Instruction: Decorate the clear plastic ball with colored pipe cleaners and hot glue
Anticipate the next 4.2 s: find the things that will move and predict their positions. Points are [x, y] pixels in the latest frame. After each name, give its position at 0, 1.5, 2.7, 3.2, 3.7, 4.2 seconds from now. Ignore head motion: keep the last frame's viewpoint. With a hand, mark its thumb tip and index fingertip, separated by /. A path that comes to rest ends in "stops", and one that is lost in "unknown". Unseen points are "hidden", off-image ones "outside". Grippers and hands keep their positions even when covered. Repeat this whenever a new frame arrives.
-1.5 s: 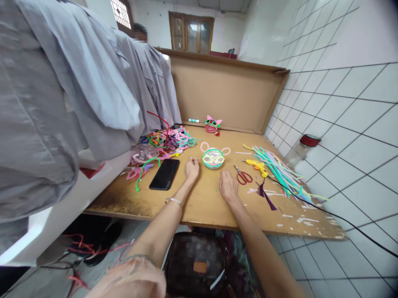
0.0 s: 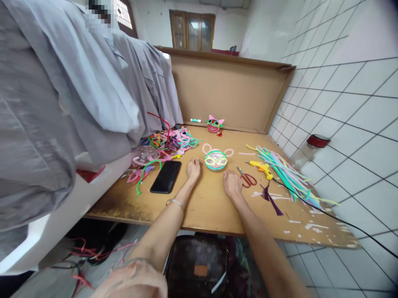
left hand: [196, 160]/[200, 163] [202, 151]/[203, 152] [197, 153]/[198, 150] [197, 155]/[196, 156] [198, 152]/[197, 156] [204, 153]/[203, 154]
right hand: [226, 173]/[225, 177] [212, 146]/[212, 150] [225, 146]/[223, 146] [239, 161]/[236, 160] [238, 162]/[235, 161] [233, 163]/[230, 163]

